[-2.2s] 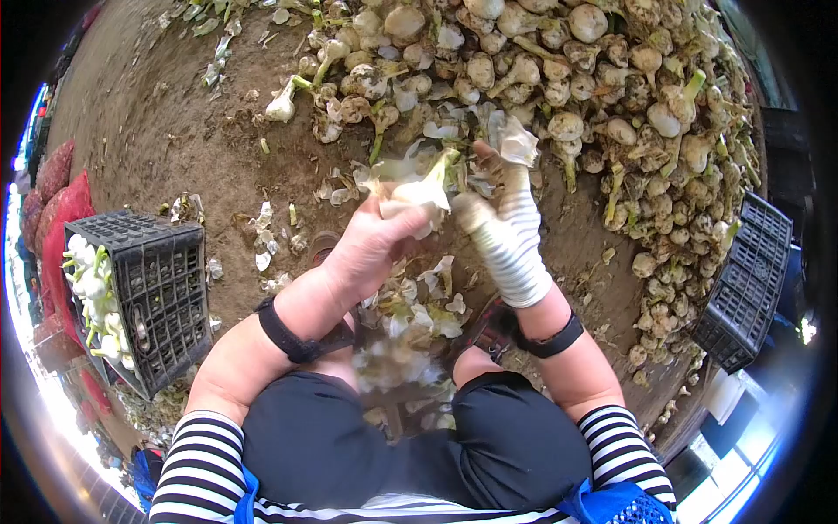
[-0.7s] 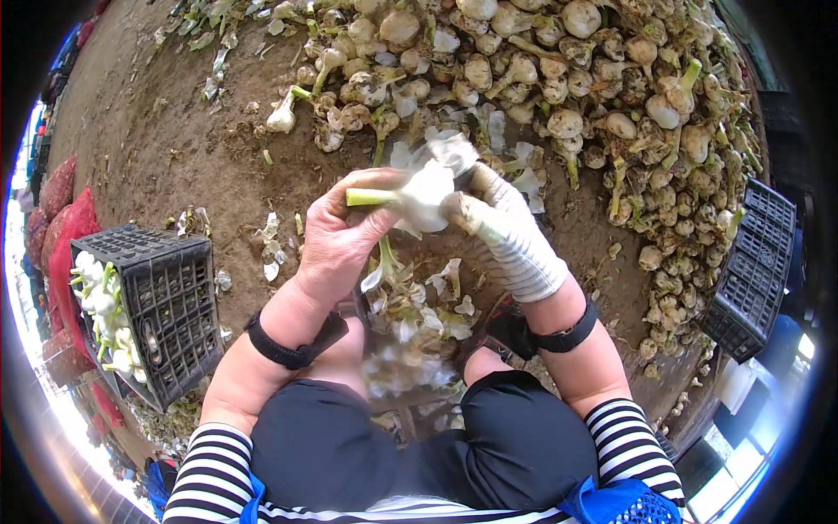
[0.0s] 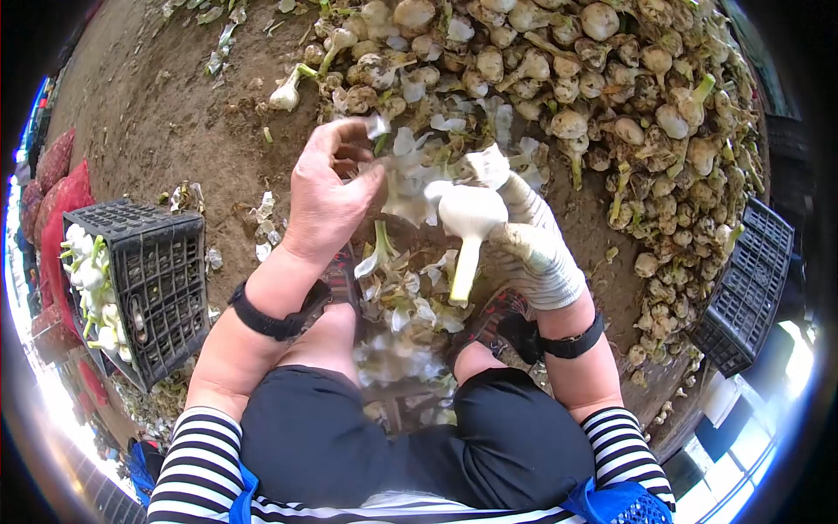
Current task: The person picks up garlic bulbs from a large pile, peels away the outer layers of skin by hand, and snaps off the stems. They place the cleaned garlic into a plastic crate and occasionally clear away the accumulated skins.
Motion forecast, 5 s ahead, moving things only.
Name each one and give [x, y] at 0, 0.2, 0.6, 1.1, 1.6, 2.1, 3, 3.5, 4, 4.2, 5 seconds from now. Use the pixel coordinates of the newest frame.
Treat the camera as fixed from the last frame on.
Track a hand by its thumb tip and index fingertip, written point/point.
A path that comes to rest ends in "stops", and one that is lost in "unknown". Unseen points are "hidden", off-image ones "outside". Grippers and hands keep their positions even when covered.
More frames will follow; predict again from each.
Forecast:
garlic bulb with green stem: [471, 216] [475, 220] [436, 218] [398, 167] [407, 166] [390, 167] [345, 197] [405, 264] [413, 245] [404, 235] [405, 224]
garlic bulb with green stem: hidden hidden hidden hidden hidden hidden hidden [432, 208] [428, 226] [438, 218] [429, 200]
left hand: [381, 160]/[371, 130] [436, 224]/[442, 187] [446, 240]/[455, 169] [372, 152]/[393, 160] [385, 156]/[395, 148] [361, 157]/[378, 149] [329, 147]/[337, 163] [439, 204]/[434, 185] [434, 257]/[430, 209] [439, 254]/[436, 216] [443, 219]/[416, 174]
right hand: [496, 234]/[459, 172] [503, 227]/[467, 163] [453, 194]/[434, 186] [514, 127]/[506, 117] [445, 160]/[441, 159] [487, 137]/[478, 134] [454, 192]/[452, 174] [442, 211]/[437, 172] [460, 207]/[452, 158] [469, 223]/[451, 179] [455, 175]/[441, 162]

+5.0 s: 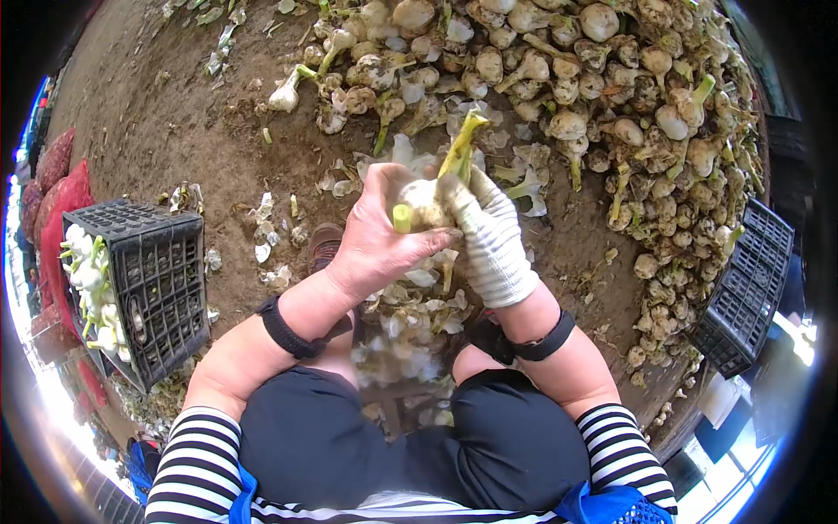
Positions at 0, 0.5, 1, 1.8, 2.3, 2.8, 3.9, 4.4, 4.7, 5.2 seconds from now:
garlic bulb with green stem: [403, 225] [386, 238] [444, 248] [363, 225] [366, 225] [84, 287] hidden hidden hidden hidden
garlic bulb with green stem: [427, 202] [437, 191] [468, 210] [400, 177] [398, 176] [80, 261] hidden hidden hidden hidden
garlic bulb with green stem: hidden hidden hidden hidden hidden hidden [453, 216] [445, 208] [436, 212] [430, 178]
left hand: [441, 221]/[415, 176] [414, 215]/[412, 168] [427, 229]/[432, 200] [353, 159]/[387, 150] [354, 164]/[373, 158] [98, 283]/[91, 268] [468, 247]/[461, 175] [468, 241]/[452, 176] [457, 249]/[443, 182] [438, 191]/[436, 181]
right hand: [453, 176]/[439, 163] [488, 171]/[473, 165] [483, 168]/[493, 151] [448, 154]/[453, 128] [418, 179]/[423, 149] [462, 208]/[467, 198] [487, 197]/[501, 144] [478, 229]/[463, 179] [467, 225]/[451, 170] [472, 189]/[494, 132]

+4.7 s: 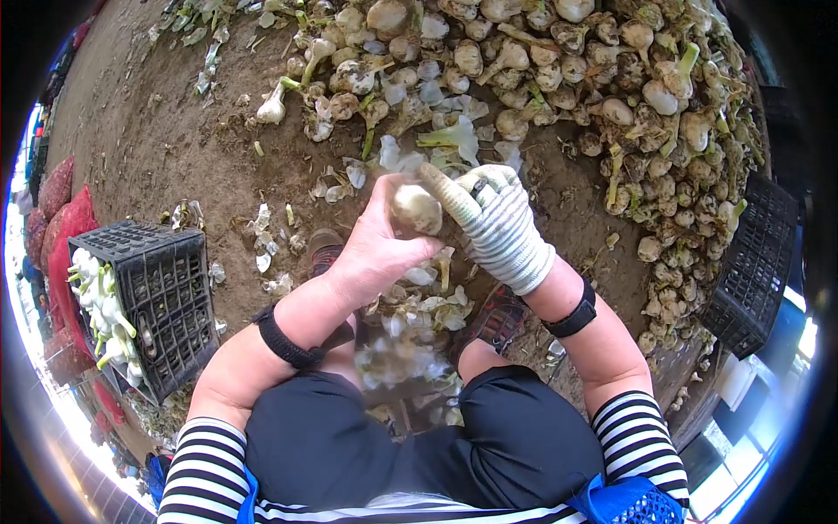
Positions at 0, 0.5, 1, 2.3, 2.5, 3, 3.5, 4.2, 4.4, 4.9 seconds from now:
garlic bulb with green stem: [416, 210] [406, 176] [416, 169] [421, 182] [413, 190] [425, 193] [413, 156] [400, 176] [331, 181] [104, 313]
left hand: [440, 245]/[423, 179] [414, 188]/[416, 178] [402, 180]/[400, 156] [402, 217]/[417, 205] [397, 233]/[429, 239] [406, 234]/[424, 246] [351, 164]/[362, 145] [343, 176]/[355, 165] [274, 190]/[277, 172] [105, 341]/[97, 335]
right hand: [450, 219]/[426, 166] [447, 183]/[464, 124] [454, 155]/[445, 147] [458, 193]/[469, 161] [452, 190]/[461, 183] [464, 182]/[474, 182] [457, 192]/[486, 141] [450, 147]/[448, 130] [456, 150]/[442, 146] [513, 202]/[509, 192]

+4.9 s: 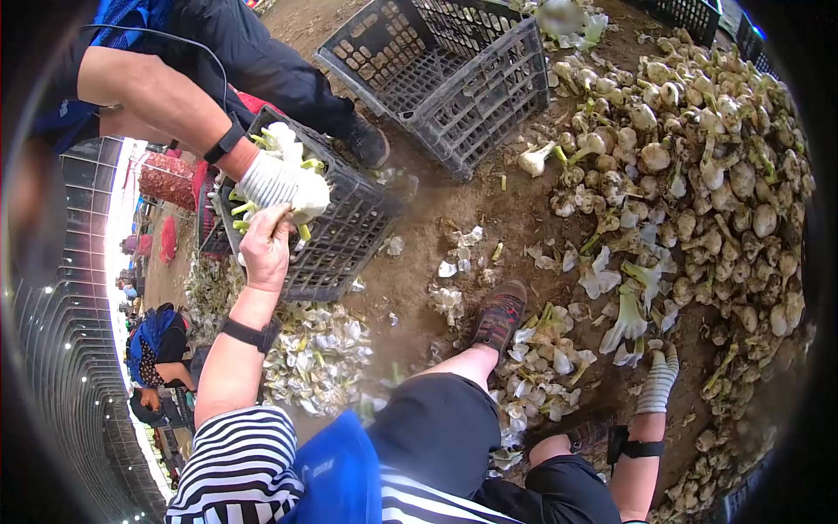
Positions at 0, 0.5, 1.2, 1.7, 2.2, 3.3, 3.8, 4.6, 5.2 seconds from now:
garlic bulb with green stem: [305, 196] [223, 215] hidden hidden hidden hidden hidden hidden hidden
garlic bulb with green stem: hidden hidden [685, 291] [625, 302] [625, 306] [635, 292] [624, 304] [638, 285] [636, 257]
left hand: [283, 217]/[281, 206] [199, 230]/[192, 226] [615, 314]/[626, 299] [621, 331]/[631, 280] [615, 331]/[626, 287] [633, 290]/[630, 282] [616, 302]/[622, 286] [610, 303]/[627, 297] [593, 248]/[599, 240]
right hand: [654, 349]/[655, 340] [664, 349]/[665, 338] [688, 282]/[699, 291] [668, 314]/[688, 291] [639, 326]/[651, 292] [651, 290]/[644, 285] [636, 287]/[636, 290] [640, 304]/[645, 305] [652, 293]/[664, 277]

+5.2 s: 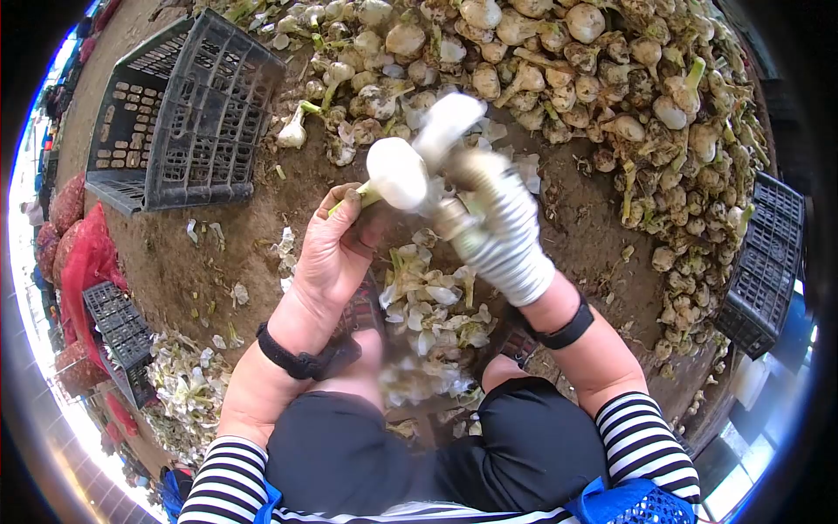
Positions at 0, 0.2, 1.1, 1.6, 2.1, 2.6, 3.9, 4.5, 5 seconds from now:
garlic bulb with green stem: [394, 174] [188, 98] [181, 114] [177, 122] stops
garlic bulb with ragged yellowish stem: hidden [498, 127] [434, 205] [427, 218] [435, 231] [440, 242] [439, 252] [445, 246] [408, 203]
left hand: [343, 200]/[346, 184] [173, 163]/[203, 130] [439, 214]/[438, 173] [461, 251]/[436, 183] [450, 263]/[437, 198] [433, 217]/[453, 227] [442, 272]/[441, 211] [429, 242]/[448, 211] [379, 189]/[396, 162]
right hand: [450, 196]/[452, 168] [486, 153]/[498, 139] [444, 243]/[451, 205] [519, 205]/[522, 171] [485, 236]/[467, 190] [472, 246]/[449, 198] [498, 241]/[478, 231] [477, 253]/[468, 251] [497, 245]/[499, 239]

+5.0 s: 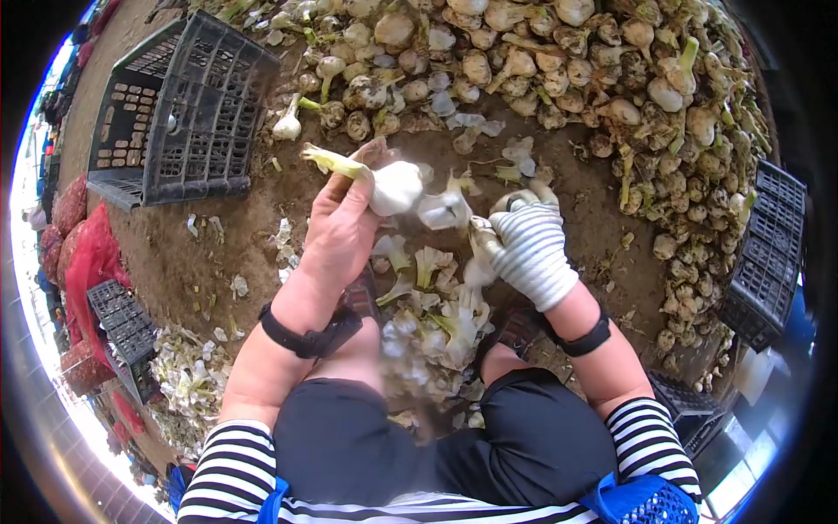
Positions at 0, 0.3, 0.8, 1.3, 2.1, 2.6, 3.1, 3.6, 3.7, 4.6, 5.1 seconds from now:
garlic bulb with ragged yellowish stem: [392, 186] [426, 198] [431, 203] [436, 209] [426, 206] [422, 195] [389, 220] [447, 262] [450, 261] [406, 271] [397, 264]
dirty unpeeled garlic bulb: hidden hidden hidden hidden hidden hidden [636, 198] [518, 195] [509, 181] [420, 216] [421, 227]
left hand: [361, 173]/[380, 147] [417, 212]/[420, 197] [419, 226]/[420, 209] [405, 215]/[409, 196] [392, 182]/[411, 176] [386, 176]/[396, 168] [367, 179]/[388, 187] [467, 235]/[459, 205] [471, 230]/[459, 196] [441, 238]/[428, 195] [408, 201]/[432, 206]
right hand: [486, 228]/[489, 223] [455, 210]/[466, 190] [483, 183]/[486, 186] [486, 173]/[498, 174] [453, 205]/[457, 174] [434, 246]/[429, 246] [627, 201]/[655, 194] [536, 192]/[530, 181] [516, 192]/[517, 167] [459, 224]/[431, 176] [455, 228]/[429, 188]

